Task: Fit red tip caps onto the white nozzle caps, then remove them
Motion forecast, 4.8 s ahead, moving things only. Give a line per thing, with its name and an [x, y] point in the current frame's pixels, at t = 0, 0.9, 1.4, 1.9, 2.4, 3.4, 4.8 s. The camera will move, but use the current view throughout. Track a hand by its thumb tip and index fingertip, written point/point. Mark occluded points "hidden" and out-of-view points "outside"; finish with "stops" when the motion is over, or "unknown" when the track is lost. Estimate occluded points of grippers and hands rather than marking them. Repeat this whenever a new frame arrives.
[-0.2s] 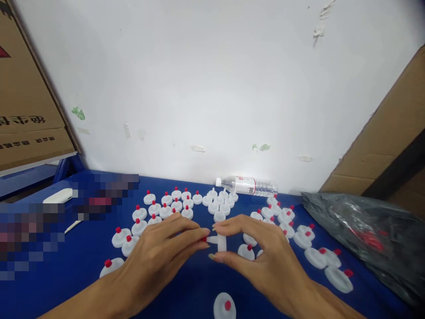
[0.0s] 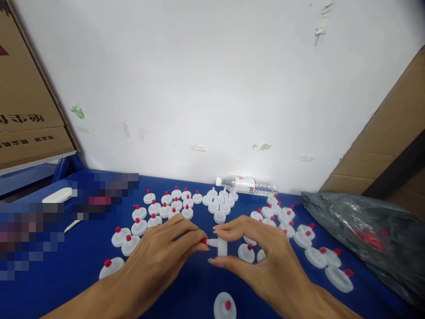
white nozzle cap: [221, 245] [225, 234] [236, 224] stops
white nozzle cap: hidden hidden hidden hidden [238, 213] [224, 246] [205, 258]
red tip cap: [204, 240] [215, 233] [239, 217] stops
red tip cap: hidden hidden hidden hidden hidden [205, 241] [205, 253]
right hand: [212, 260]/[222, 242] [228, 234]/[215, 231] [238, 207]/[236, 209] [231, 200]/[239, 205] [238, 220]/[227, 212] [226, 255]/[218, 248] [225, 226]/[226, 226]

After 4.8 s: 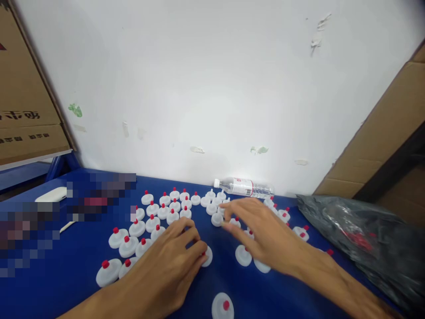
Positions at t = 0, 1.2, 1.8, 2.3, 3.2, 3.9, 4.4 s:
white nozzle cap: hidden [215, 215] [221, 235] [229, 259] [223, 257] [213, 280] [219, 274]
red tip cap: hidden hidden hidden [213, 253] [207, 252] [216, 272] [217, 267]
left hand: [204, 250]/[209, 260] [165, 223]/[168, 232] [195, 231]/[204, 233] [209, 251]/[218, 250] [198, 251]/[208, 263] [185, 248]/[203, 257] [180, 231]/[198, 226]
right hand: [224, 226]/[224, 226] [215, 222]/[206, 212] [222, 244]/[210, 225] [235, 270]/[228, 257] [231, 272]/[223, 275] outside/[206, 257] [200, 308]/[198, 264]

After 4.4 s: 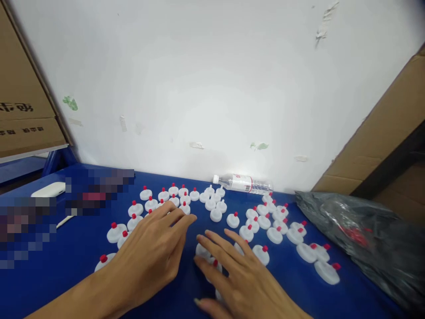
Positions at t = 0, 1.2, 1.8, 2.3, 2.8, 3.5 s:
white nozzle cap: [216, 214] [213, 216] [210, 223] [224, 247] [223, 253] [223, 267]
left hand: [178, 226]/[197, 222] [180, 218]/[172, 233] [169, 255]/[163, 262] [185, 235]/[195, 241] [203, 251]/[201, 247] [212, 268]/[205, 258]
right hand: [197, 301]/[196, 259] [223, 243]/[211, 215] [218, 257]/[208, 225] [216, 267]/[214, 250] [222, 260]/[218, 243] [218, 284]/[216, 259]

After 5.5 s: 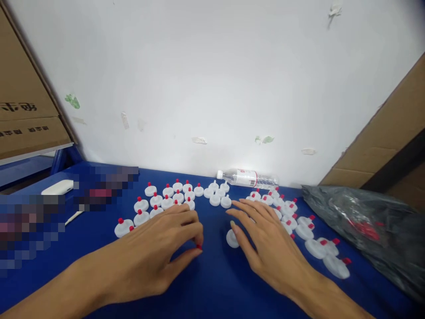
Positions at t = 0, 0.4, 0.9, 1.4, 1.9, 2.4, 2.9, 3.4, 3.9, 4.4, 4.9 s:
white nozzle cap: [226, 202] [227, 218] [229, 248] [228, 248] [232, 248] [228, 267] [218, 249] [220, 242] stops
white nozzle cap: hidden hidden hidden hidden hidden [226, 187] [226, 187] [226, 187] [227, 186] [229, 184] [232, 251]
red tip cap: hidden [204, 231] [211, 238] [218, 245] [214, 245] [211, 261] [209, 250] [223, 234] stops
right hand: [236, 225]/[226, 215] [228, 208]/[220, 203] [236, 258]/[222, 244] [238, 256]/[224, 246] [247, 258]/[234, 262] [237, 272]/[232, 292] [218, 269]/[210, 262] [220, 262]/[211, 241] [221, 195]/[219, 187] [225, 189]/[228, 183] [241, 258]/[224, 242]

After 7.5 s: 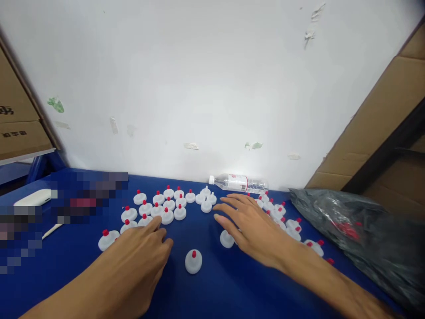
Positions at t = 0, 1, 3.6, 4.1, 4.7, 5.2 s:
white nozzle cap: [206, 206] [229, 251] [188, 263] [188, 263] hidden hidden
white nozzle cap: [211, 199] [211, 199] [226, 263] [224, 265] [222, 276] [224, 274]
red tip cap: hidden [206, 246] [193, 255] hidden hidden hidden
red tip cap: hidden hidden hidden [208, 256] [210, 261] [211, 266]
left hand: [158, 264]/[161, 263] [198, 246]/[210, 246] [159, 230]/[161, 240] [201, 255]/[216, 256] [210, 263]/[219, 273] [198, 263]/[213, 270]
right hand: [218, 219]/[212, 214] [231, 262]/[224, 243] [233, 268]/[215, 252] [227, 275]/[222, 240] [225, 281]/[209, 258] [229, 279]/[212, 259]

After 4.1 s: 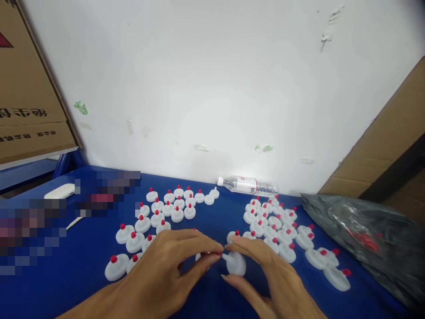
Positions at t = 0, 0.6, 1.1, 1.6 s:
white nozzle cap: [236, 263] [235, 274] stops
red tip cap: [220, 253] [221, 259] [222, 264] [222, 267]
left hand: [213, 252]/[228, 255] [222, 261]/[230, 271] [209, 260]/[223, 269] [206, 261]/[218, 276]
right hand: [238, 274]/[233, 239] [236, 280]/[221, 256] [239, 278]/[223, 258] [233, 278]/[221, 262]

